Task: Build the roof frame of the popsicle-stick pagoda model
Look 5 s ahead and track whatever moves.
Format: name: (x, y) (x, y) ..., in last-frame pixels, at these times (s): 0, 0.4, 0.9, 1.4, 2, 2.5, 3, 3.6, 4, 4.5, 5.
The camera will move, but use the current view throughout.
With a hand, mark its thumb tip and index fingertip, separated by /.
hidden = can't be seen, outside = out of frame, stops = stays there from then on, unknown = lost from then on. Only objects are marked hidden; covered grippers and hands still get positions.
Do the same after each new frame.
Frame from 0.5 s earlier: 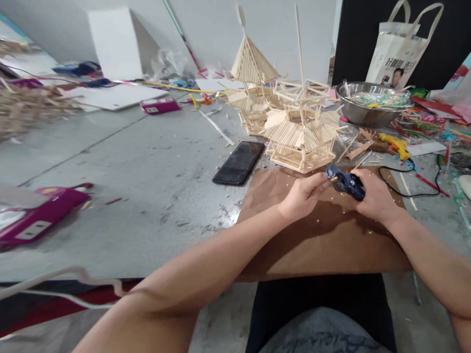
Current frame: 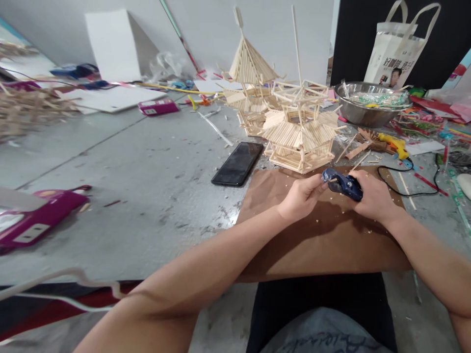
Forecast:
blue cutting pliers: (346, 184) (346, 184) (348, 185) (349, 187) (350, 178) (352, 193) stops
short wooden stick: (324, 183) (324, 183) (324, 184) (324, 185) (326, 177) (324, 174) (318, 190) (322, 170) (323, 193) (325, 199) (324, 204)
long wooden stick: (347, 148) (347, 148) (347, 148) (347, 148) (347, 148) (347, 148) hidden hidden (322, 200) (324, 203) (333, 190)
left hand: (330, 186)/(331, 190) (329, 186)/(333, 189) (328, 186)/(333, 190) (328, 187)/(331, 193) (330, 178)/(331, 183) (330, 175)/(330, 179) (328, 175)/(328, 182) (324, 175)/(324, 179) (335, 184)/(335, 189) (337, 186)/(337, 191) (338, 192)/(335, 193)
right hand: (349, 196)/(346, 180) (349, 196)/(345, 179) (351, 197)/(346, 182) (350, 198)/(348, 188) (347, 189)/(353, 175) (354, 165)/(352, 164) (341, 160)/(340, 162) unknown

